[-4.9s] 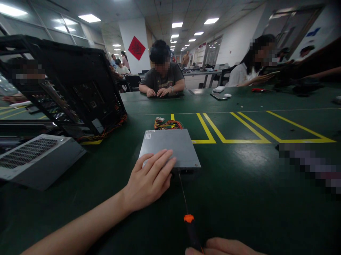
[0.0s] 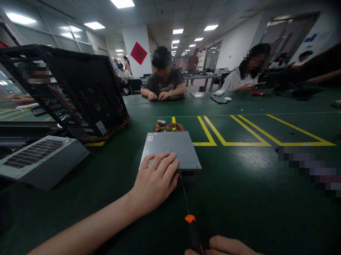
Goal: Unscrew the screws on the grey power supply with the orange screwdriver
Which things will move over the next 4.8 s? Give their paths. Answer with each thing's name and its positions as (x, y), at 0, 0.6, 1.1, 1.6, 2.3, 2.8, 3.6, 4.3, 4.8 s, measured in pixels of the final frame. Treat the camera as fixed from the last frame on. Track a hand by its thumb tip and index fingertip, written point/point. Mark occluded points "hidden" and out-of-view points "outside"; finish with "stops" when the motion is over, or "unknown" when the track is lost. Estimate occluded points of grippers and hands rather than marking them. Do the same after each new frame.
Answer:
orange and black screwdriver: hidden hidden hidden hidden (192, 242) (200, 246) (210, 240) (189, 238) (189, 234)

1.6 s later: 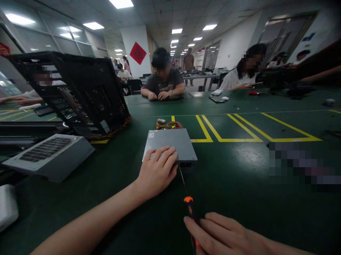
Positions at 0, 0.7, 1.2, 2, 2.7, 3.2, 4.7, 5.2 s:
orange and black screwdriver: hidden (188, 212) (194, 214) (203, 212) (186, 213) stops

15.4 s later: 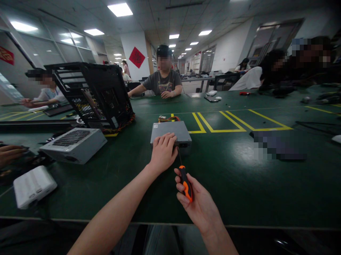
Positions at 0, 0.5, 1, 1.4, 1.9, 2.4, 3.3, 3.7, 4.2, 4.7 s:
orange and black screwdriver: (182, 170) (183, 170) (184, 170) (184, 170) (183, 170) (188, 167) (190, 166) (185, 167) (184, 167) (186, 165)
right hand: (185, 174)/(178, 171) (185, 174)/(180, 173) (186, 175)/(181, 173) (184, 176)/(182, 174) (185, 192)/(187, 168) (186, 182)/(184, 171) (196, 194)/(190, 179) (191, 197)/(184, 182) (189, 197)/(180, 181) (189, 182)/(184, 175)

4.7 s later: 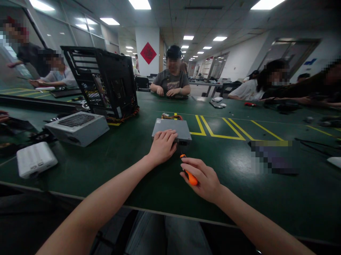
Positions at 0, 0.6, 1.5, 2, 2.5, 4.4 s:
orange and black screwdriver: (184, 159) (195, 160) (180, 154) (173, 151) (135, 151) (134, 118)
plain grey power supply with coloured cables: (172, 131) (172, 131) (157, 137) (148, 141) (114, 143) (111, 158)
right hand: (185, 176)/(181, 167) (195, 166)/(194, 160) unknown

